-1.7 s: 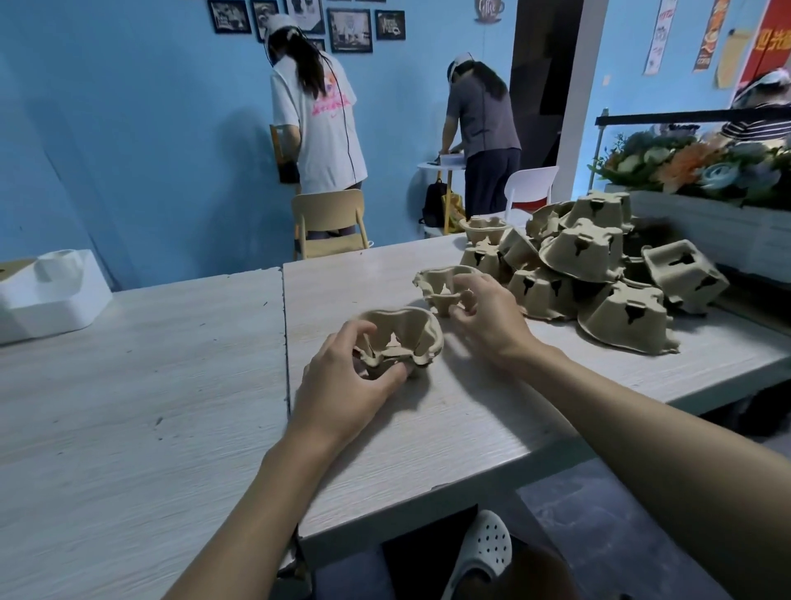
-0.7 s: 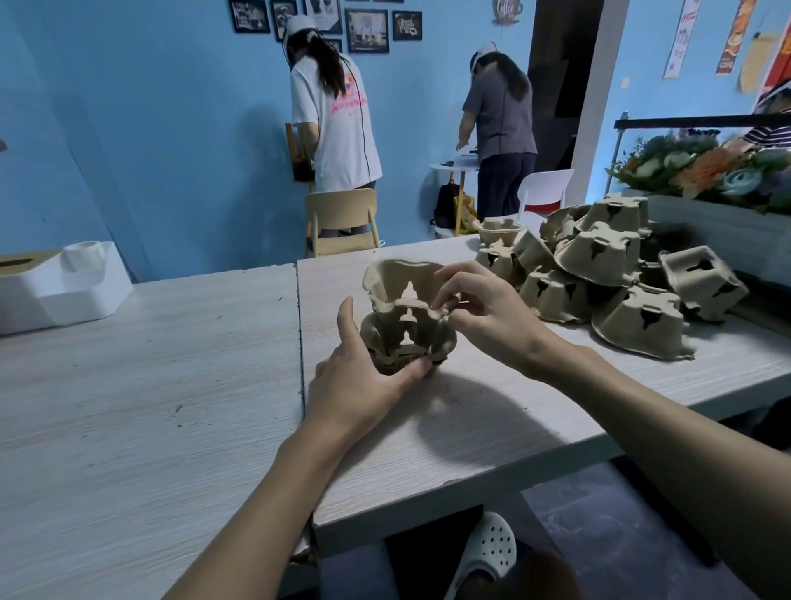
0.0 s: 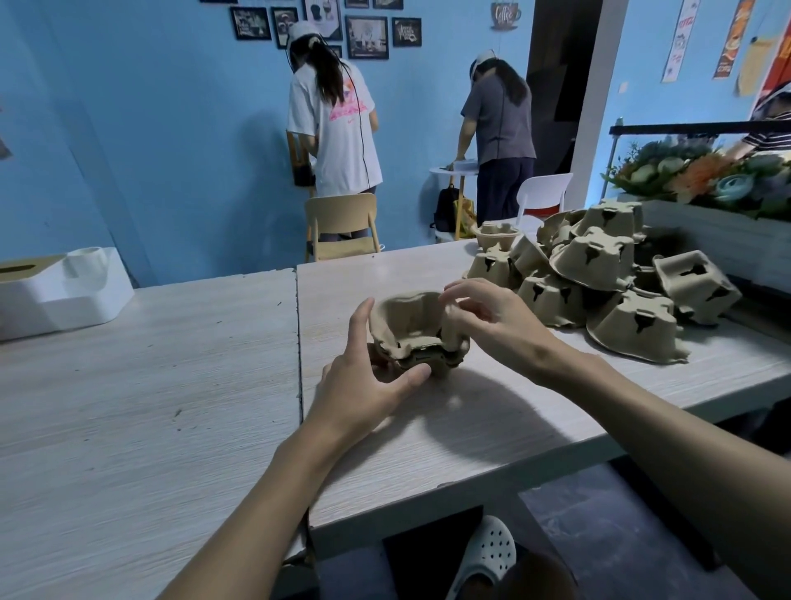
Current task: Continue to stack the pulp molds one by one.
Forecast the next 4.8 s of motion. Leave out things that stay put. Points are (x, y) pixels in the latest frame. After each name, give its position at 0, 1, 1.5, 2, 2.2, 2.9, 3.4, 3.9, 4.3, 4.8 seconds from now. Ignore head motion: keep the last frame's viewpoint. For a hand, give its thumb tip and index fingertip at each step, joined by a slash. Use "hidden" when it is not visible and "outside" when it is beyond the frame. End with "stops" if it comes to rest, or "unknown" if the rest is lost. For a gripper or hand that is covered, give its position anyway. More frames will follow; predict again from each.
stack of brown pulp molds: (418, 355) (435, 334) (436, 332) (435, 333) (435, 334) (435, 334) (441, 335) (439, 336) (435, 335) (378, 332)
brown pulp mold: (593, 259) (593, 252) (595, 247) (507, 233) (475, 257) (440, 319) hidden hidden hidden hidden
brown pulp mold: (638, 327) (638, 327) (638, 327) (638, 327) (638, 327) (638, 327) (654, 318) (593, 347) (563, 352) (465, 310)
left hand: (434, 367)/(378, 293) (432, 368)/(414, 314) (434, 370)/(415, 316) (430, 368)/(411, 313) (429, 366)/(396, 305) (424, 358)/(415, 323) (426, 362)/(418, 336) (423, 362)/(417, 337) (420, 358)/(416, 338) (367, 359)/(361, 339)
right hand: (452, 310)/(438, 307) (581, 293)/(581, 280) (600, 278)/(601, 279) (538, 242)/(547, 234) (513, 253)/(514, 241) (473, 305)/(470, 300) (572, 316)/(580, 295) (548, 332)/(542, 318) (531, 335)/(541, 312) (471, 307)/(470, 295)

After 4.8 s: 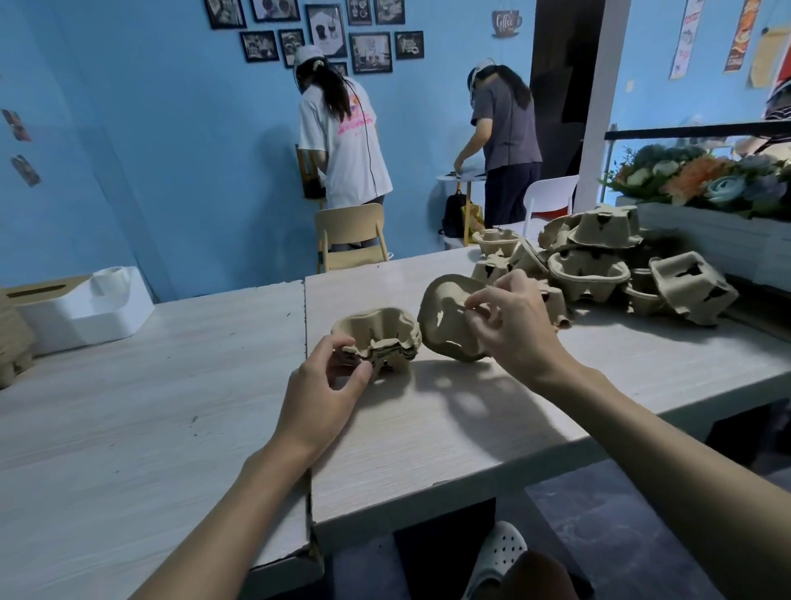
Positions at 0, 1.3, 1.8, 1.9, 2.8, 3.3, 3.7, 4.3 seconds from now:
stack of brown pulp molds: (377, 340) (370, 339) (395, 347) (394, 351) (391, 346) (434, 332) stops
brown pulp mold: (455, 318) (459, 331) (410, 285) (394, 295) (393, 331) hidden hidden hidden
brown pulp mold: (552, 306) (552, 306) (552, 306) (552, 306) (552, 306) (525, 302) (520, 300) (504, 319)
left hand: (367, 365)/(361, 347) (360, 367)/(353, 345) (381, 379)/(365, 339) (382, 380)/(354, 332) (382, 377)/(375, 345) (427, 364)/(421, 339) (426, 366)/(420, 340) (420, 364)/(413, 340)
right hand: (466, 314)/(464, 302) (482, 341)/(480, 336) (441, 303)/(444, 293) (430, 317)/(430, 303) (414, 333)/(416, 335) (501, 309)/(511, 283) (508, 315)/(509, 297) (492, 335)/(499, 315)

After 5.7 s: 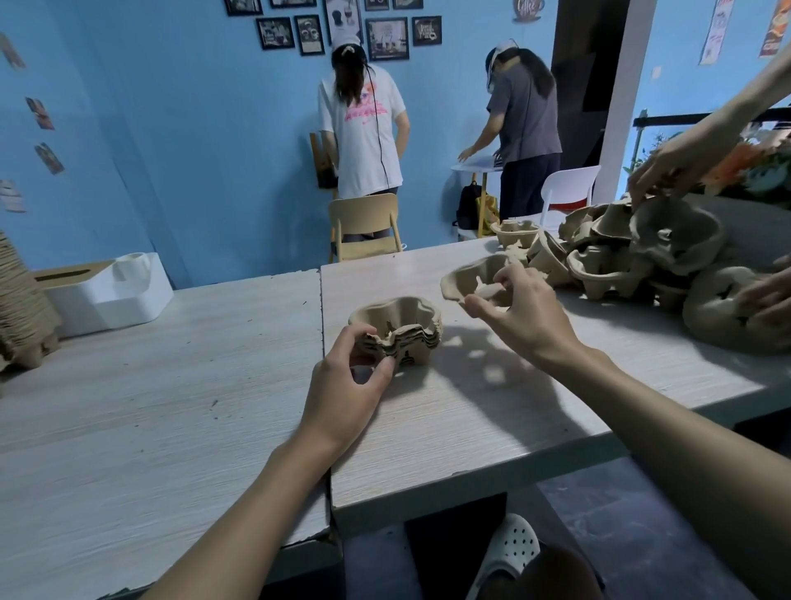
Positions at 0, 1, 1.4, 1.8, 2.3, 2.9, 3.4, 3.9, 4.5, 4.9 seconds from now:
stack of brown pulp molds: (395, 330) (430, 331) (470, 299) (471, 291) (456, 292) (446, 293) (441, 292) (437, 291) (463, 295) (470, 307)
brown pulp mold: (480, 281) (439, 300) hidden hidden hidden hidden hidden hidden hidden hidden
brown pulp mold: (549, 259) (549, 259) (549, 259) (543, 251) (521, 256) (512, 281) (503, 288) (513, 284) (517, 244) (477, 270)
left hand: (391, 361)/(382, 335) (437, 350)/(406, 285) (460, 326)/(451, 294) (462, 319)/(456, 289) (447, 320)/(439, 292) (438, 318)/(426, 291) (433, 317)/(419, 289) (430, 316)/(416, 288) (449, 323)/(441, 294) (456, 325)/(445, 291)
right hand: (466, 298)/(493, 285) (435, 317)/(452, 293) (526, 272)/(532, 269) (531, 271)/(542, 247) (520, 276)/(532, 275) (505, 295)/(510, 297) (505, 297)/(502, 299) (506, 280)/(509, 284) (552, 247)/(540, 226) (525, 253)/(510, 255)

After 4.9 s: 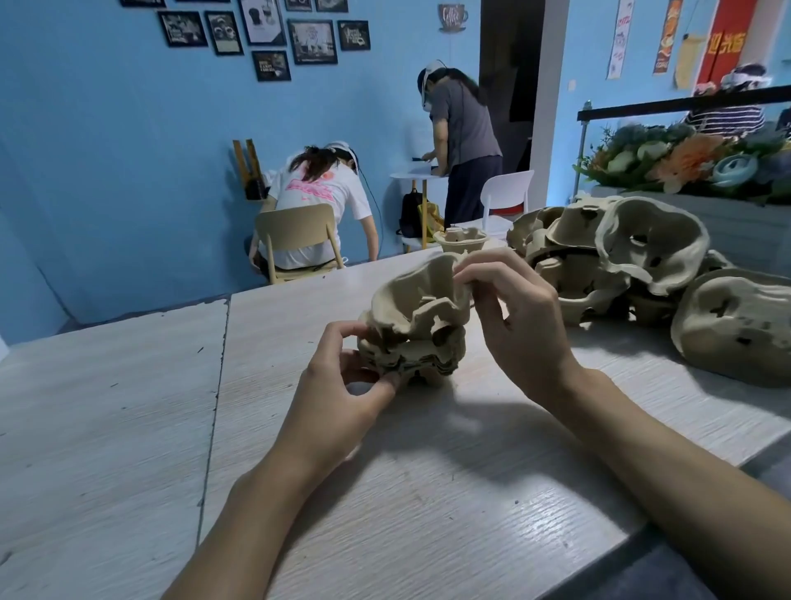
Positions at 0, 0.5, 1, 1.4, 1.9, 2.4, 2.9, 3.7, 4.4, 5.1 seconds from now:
stack of brown pulp molds: (414, 351) (410, 338) (391, 330) (377, 329) (377, 326) (373, 328) (372, 327) (390, 331) (380, 332) (349, 313)
brown pulp mold: (439, 285) (439, 285) (429, 280) (436, 303) (437, 304) (435, 279) (435, 296) (397, 258) (363, 303) hidden
left hand: (396, 377)/(378, 332) (393, 376)/(387, 326) (379, 367)/(368, 323) (369, 362)/(357, 323) (367, 363)/(356, 327) (361, 364)/(353, 330) (360, 364)/(351, 329) (382, 369)/(365, 324) (377, 368)/(361, 327) (357, 355)/(332, 310)
right hand: (480, 274)/(461, 278) (498, 285)/(473, 274) (417, 282)/(434, 261) (441, 295)/(457, 295) (419, 301)/(455, 284) (422, 309)/(441, 272) (449, 280)/(437, 269) (411, 273)/(407, 256) (383, 306)/(382, 309) (433, 256)/(442, 228)

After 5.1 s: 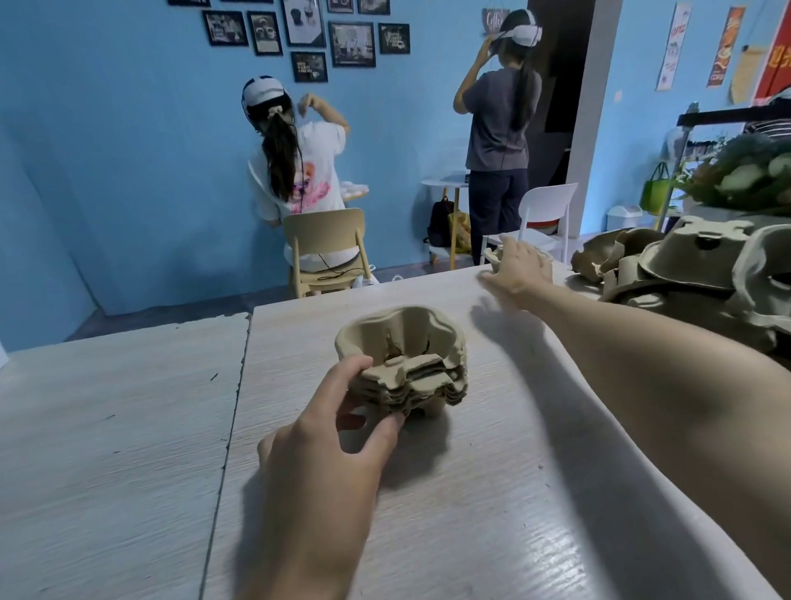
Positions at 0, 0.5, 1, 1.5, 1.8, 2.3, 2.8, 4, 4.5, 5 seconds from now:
stack of brown pulp molds: (403, 360) (401, 358) (399, 361) (405, 370) (405, 369) (405, 368) (484, 390) (587, 442) (575, 432) (574, 430)
brown pulp mold: (504, 256) (510, 256) (482, 310) (522, 338) (516, 349) (517, 347) (522, 284) hidden hidden hidden
left hand: (411, 417)/(382, 356) (407, 412)/(380, 350) (397, 412)/(371, 356) (401, 415)/(378, 360) (398, 415)/(380, 361) (394, 418)/(379, 365) (459, 446)/(449, 379) (555, 509)/(551, 438) (542, 505)/(545, 438) (539, 505)/(542, 435)
right hand: (488, 279)/(498, 246) (499, 280)/(508, 265) (504, 323)/(491, 331) (498, 361)/(498, 348) (534, 366)/(519, 332) (516, 371)/(511, 355) (565, 317)/(560, 303) (738, 357)/(743, 327) (755, 323)/(774, 302) (790, 344)/(776, 335)

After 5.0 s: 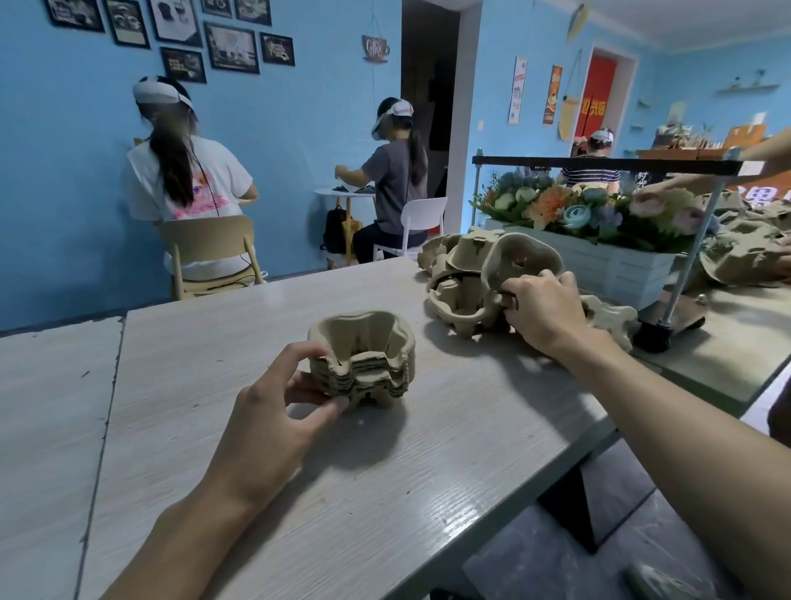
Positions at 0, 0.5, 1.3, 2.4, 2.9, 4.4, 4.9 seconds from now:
brown pulp mold: (522, 262) (450, 238) (354, 328) hidden hidden hidden hidden
brown pulp mold: (462, 303) (462, 303) (462, 303) (445, 318) (442, 313) (439, 317) (439, 321)
left hand: (346, 405)/(340, 358) (346, 404)/(339, 357) (347, 403)/(324, 320) (338, 398)/(325, 342) stops
right hand: (511, 304)/(506, 299) (447, 267)/(434, 251) (373, 317)/(369, 327) (449, 325)/(454, 327) (427, 337)/(434, 331) (444, 321)/(443, 325) (459, 317)/(446, 302)

